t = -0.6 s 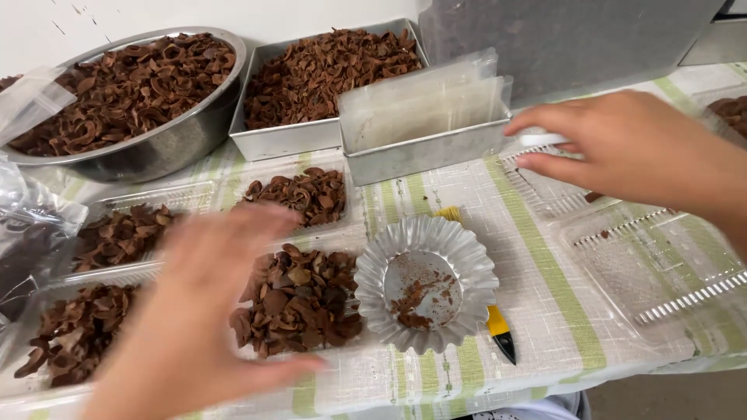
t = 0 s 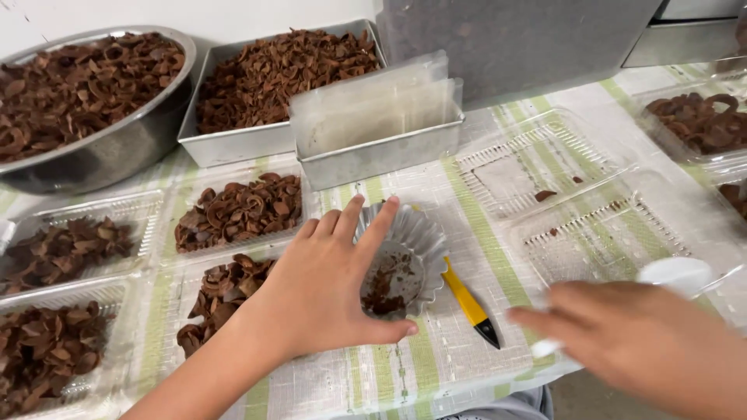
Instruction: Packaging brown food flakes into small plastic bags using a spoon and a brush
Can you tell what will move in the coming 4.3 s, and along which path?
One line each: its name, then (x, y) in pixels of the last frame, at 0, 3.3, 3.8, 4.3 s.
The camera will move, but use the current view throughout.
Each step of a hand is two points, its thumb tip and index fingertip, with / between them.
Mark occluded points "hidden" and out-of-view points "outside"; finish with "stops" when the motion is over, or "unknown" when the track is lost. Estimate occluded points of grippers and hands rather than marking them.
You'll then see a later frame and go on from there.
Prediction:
fluted metal tin: (394, 261) (434, 231) stops
yellow-handled brush: (455, 286) (584, 61) (592, 118) (610, 181)
white plastic spoon: (642, 292) (542, 48) (574, 84) (627, 143)
empty clear clamshell container: (572, 204) (371, 138) (427, 159) (405, 154)
left hand: (415, 334)/(393, 201) (328, 157)/(331, 119) (354, 183)/(360, 111) (366, 177)/(370, 129)
right hand: (574, 336)/(518, 313) (557, 69)/(560, 75) (609, 137)/(634, 138) (620, 179)/(630, 113)

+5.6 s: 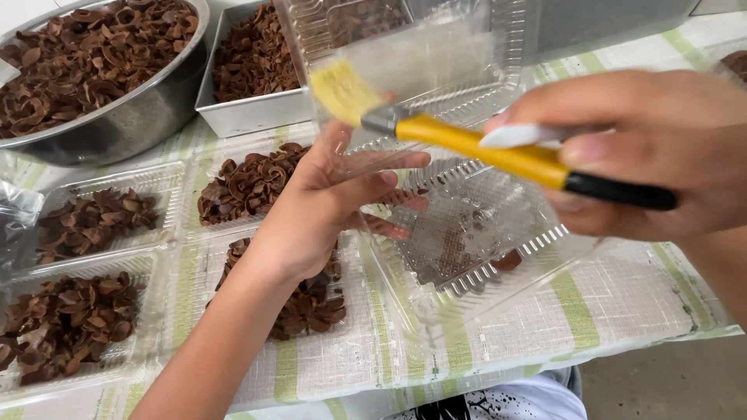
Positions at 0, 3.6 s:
yellow-handled brush: (484, 146) (557, 23)
white plastic spoon: (531, 134) (670, 70)
empty clear clamshell container: (438, 146) (317, 133)
left hand: (391, 184)/(388, 103) (239, 88)/(272, 73)
right hand: (578, 175)/(554, 121) outside/(683, 36)

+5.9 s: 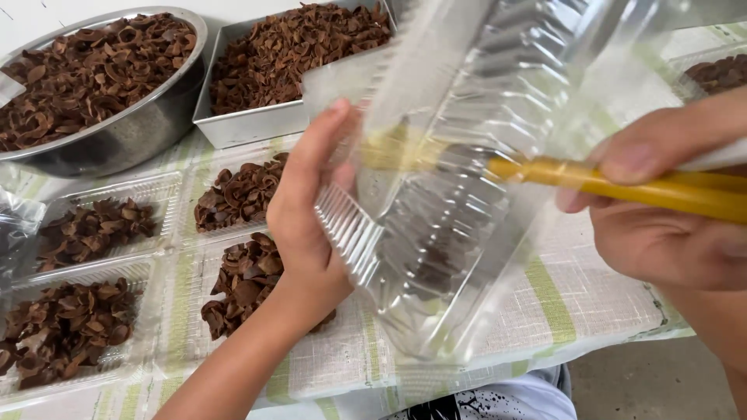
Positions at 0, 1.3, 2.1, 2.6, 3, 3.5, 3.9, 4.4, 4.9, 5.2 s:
yellow-handled brush: (572, 177) (491, 169) (548, 162) (550, 156) (625, 33) (570, 147) (600, 191) (582, 198) (739, 97) outside
white plastic spoon: (718, 157) hidden (597, 132) (674, 153) (681, 93) (679, 122) (716, 164) (699, 174) outside outside
empty clear clamshell container: (467, 175) (464, 216) (416, 201) (454, 189) (438, 194) (332, 173) (334, 161) (323, 136) (475, 147) (596, 135)
left hand: (342, 169)/(337, 117) (385, 221)/(330, 155) (346, 211)/(312, 143) (391, 201)/(306, 136) (347, 183)/(320, 141) (297, 174)/(265, 124) (242, 171)/(218, 109) (296, 172)/(283, 124) (385, 119)/(413, 104) (474, 100)/(506, 99)
right hand: (659, 202)/(591, 183) (515, 182)/(504, 166) (586, 196)/(563, 155) (633, 231)/(581, 161) (721, 89)/(666, 70) (653, 181)/(581, 153) (583, 212)/(573, 185) (571, 209)/(575, 196) (689, 85)/(697, 73) outside

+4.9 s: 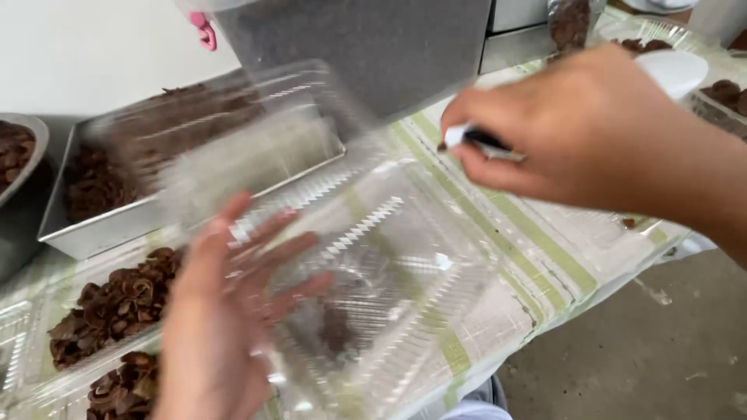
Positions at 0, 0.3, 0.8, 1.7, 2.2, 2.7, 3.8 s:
yellow-handled brush: (502, 146) (601, 89) (704, 62) (713, 124) (624, 156) (585, 161) outside
white plastic spoon: (619, 87) (739, 51) outside outside outside (706, 148) hidden
empty clear clamshell container: (321, 222) (417, 191) (365, 155) (353, 159) (336, 161) (331, 164) (520, 98)
rectangular clamshell with brown flakes: (579, 146) (579, 146) (579, 146) (579, 146) (518, 209) (497, 220) (469, 246)
round clamshell with brown flakes: (700, 82) (700, 82) (700, 82) (716, 121) (634, 147) (602, 147) (565, 157)
left hand: (213, 223)/(255, 193) (302, 184)/(339, 173) (262, 154)/(298, 151) (247, 160)/(285, 156) (231, 169)/(271, 165) (225, 173)/(265, 170) (407, 79)/(443, 83)
right hand: (468, 141)/(471, 131) (569, 102)/(575, 89) (659, 88)/(719, 86) (685, 140)/(730, 144) (601, 170)/(653, 172) (554, 181)/(620, 178) (668, 117)/(672, 144)

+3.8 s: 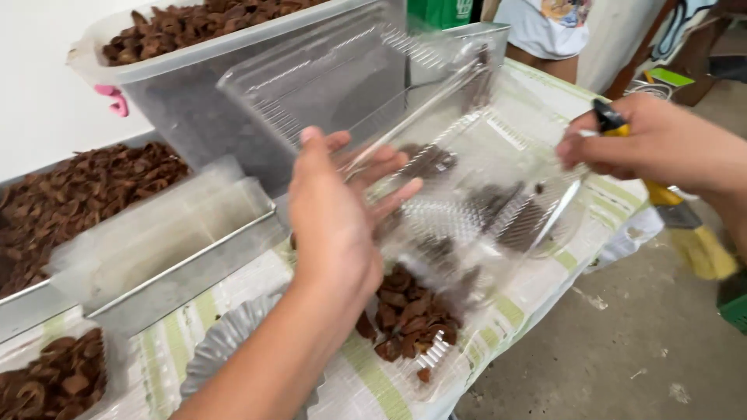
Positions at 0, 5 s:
small filled plastic bag: (479, 72) outside

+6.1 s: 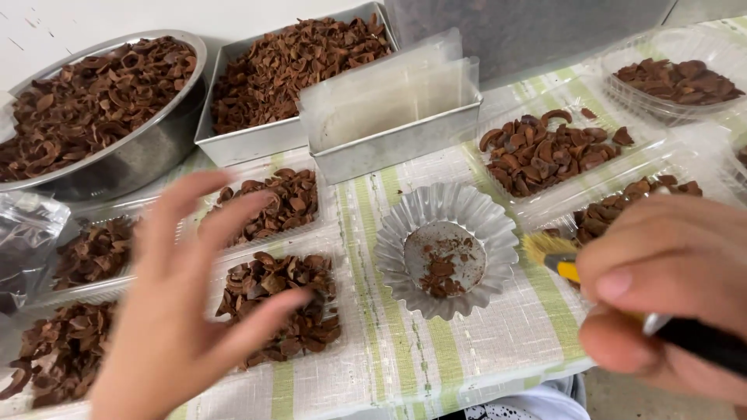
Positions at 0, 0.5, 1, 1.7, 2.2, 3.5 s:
fluted metal tin: (446, 250) (437, 234) (412, 206) (404, 209) stops
yellow-handled brush: (607, 292) (511, 111) (527, 155) stops
white plastic spoon: (654, 323) (637, 59) (628, 153) (649, 179) (496, 69) (484, 26)
left hand: (308, 301)/(270, 192) (435, 314)/(425, 178) (415, 236)/(383, 130) (370, 118)/(348, 98) (349, 128)/(340, 121) (324, 105)/(330, 113)
right hand: (570, 319)/(605, 277) (480, 135)/(499, 113) (600, 203)/(584, 169) (510, 257)/(508, 242) (472, 105)/(468, 86) (457, 68)/(455, 58)

